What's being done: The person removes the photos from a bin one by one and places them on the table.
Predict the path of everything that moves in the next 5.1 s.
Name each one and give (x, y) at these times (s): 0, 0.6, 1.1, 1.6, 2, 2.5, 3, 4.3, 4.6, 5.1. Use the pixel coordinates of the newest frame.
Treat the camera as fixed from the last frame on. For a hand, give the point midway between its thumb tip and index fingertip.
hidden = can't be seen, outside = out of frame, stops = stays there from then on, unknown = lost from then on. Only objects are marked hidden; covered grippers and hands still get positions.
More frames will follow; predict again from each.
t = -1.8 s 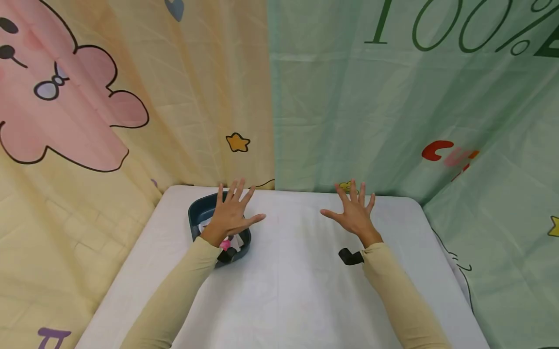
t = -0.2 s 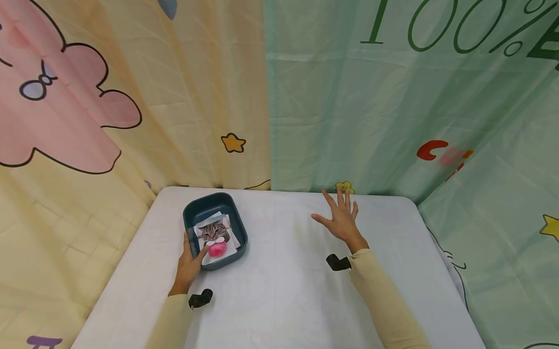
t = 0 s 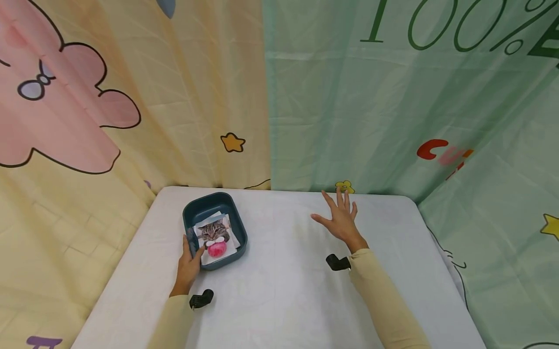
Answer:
dark teal plastic bin: (215, 231) (216, 230) (231, 230) (246, 234) (252, 240) (254, 243) stops
photo of tabby cat with pink ball: (215, 239) (215, 239) (230, 239) (244, 244) (249, 249) (251, 254) stops
left hand: (188, 242) (187, 243) (202, 240) (216, 242) (222, 246) (224, 249) (233, 254) (236, 260) stops

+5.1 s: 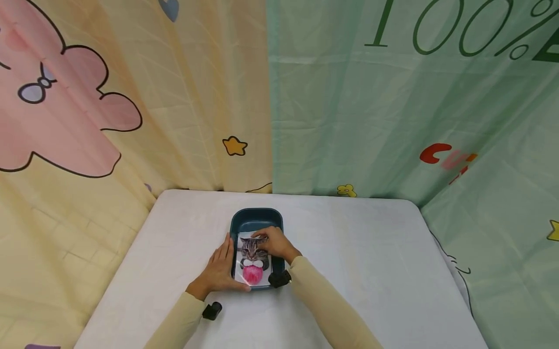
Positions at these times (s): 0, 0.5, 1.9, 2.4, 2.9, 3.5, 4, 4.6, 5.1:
photo of tabby cat with pink ball: (253, 262) (255, 262) (302, 224) (310, 231) stops
right hand: (252, 244) (256, 243) (312, 204) (317, 211) (317, 214) (298, 219) (269, 228) (252, 235) (251, 240)

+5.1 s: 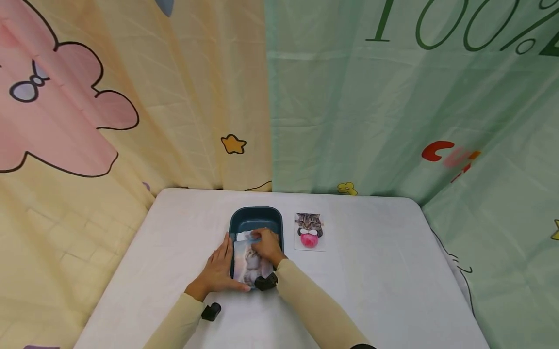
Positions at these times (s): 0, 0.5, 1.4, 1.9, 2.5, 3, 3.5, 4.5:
photo of kitten on pastel sky: (252, 263) (251, 261) (261, 257) (278, 238) (315, 227) (342, 232) stops
right hand: (250, 240) (249, 239) (263, 230) (283, 215) (320, 204) (346, 210) (351, 213) (293, 220)

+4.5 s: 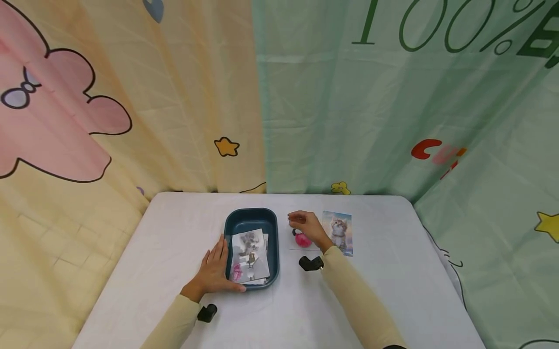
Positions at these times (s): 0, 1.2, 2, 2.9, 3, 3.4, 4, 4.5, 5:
gray photo with pink flowers: (250, 256) (248, 259) (247, 263) (247, 264) (247, 262) (253, 254) (282, 240) (329, 231) (365, 234)
right hand: (287, 221) (244, 240) (245, 244) (244, 244) (244, 243) (255, 231) (287, 218) (336, 211) (371, 214)

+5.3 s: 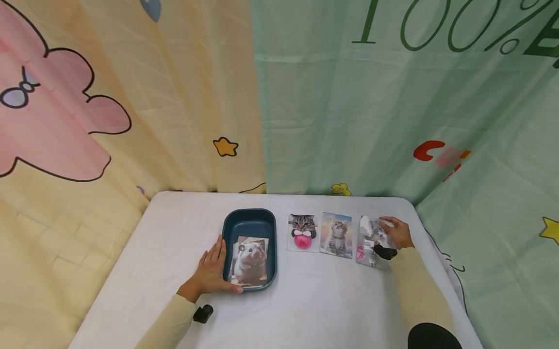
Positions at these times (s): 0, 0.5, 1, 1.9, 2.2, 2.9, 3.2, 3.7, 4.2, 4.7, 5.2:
brownish photo of white furry animal: (251, 261) (251, 261) (251, 261) (251, 261) (251, 261) (248, 262) (247, 263) (246, 266) (247, 262) (257, 246) (296, 248)
right hand: (381, 222) (383, 221) (351, 223) (272, 227) (254, 232) (241, 246) (241, 249) (238, 247) (241, 242) (259, 225) (299, 226)

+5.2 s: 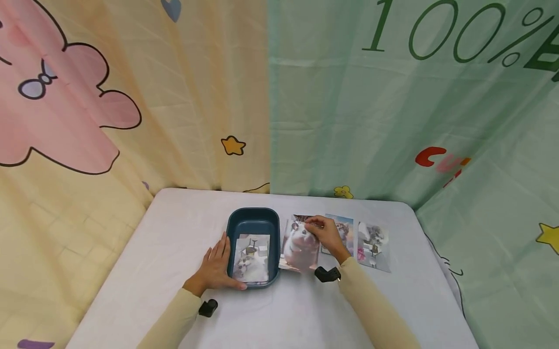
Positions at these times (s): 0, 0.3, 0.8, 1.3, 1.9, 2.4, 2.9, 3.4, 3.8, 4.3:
brownish photo of white furry animal: (300, 246) (308, 263) (299, 276) stops
white and gray photo: (252, 258) (252, 258) (252, 258) (252, 258) (252, 258) (250, 263) (249, 263) (252, 259) (265, 246) (306, 246)
right hand: (303, 225) (310, 242) (300, 256) (291, 242) (245, 241) (244, 246) (242, 242) (248, 241) (266, 228) (306, 226)

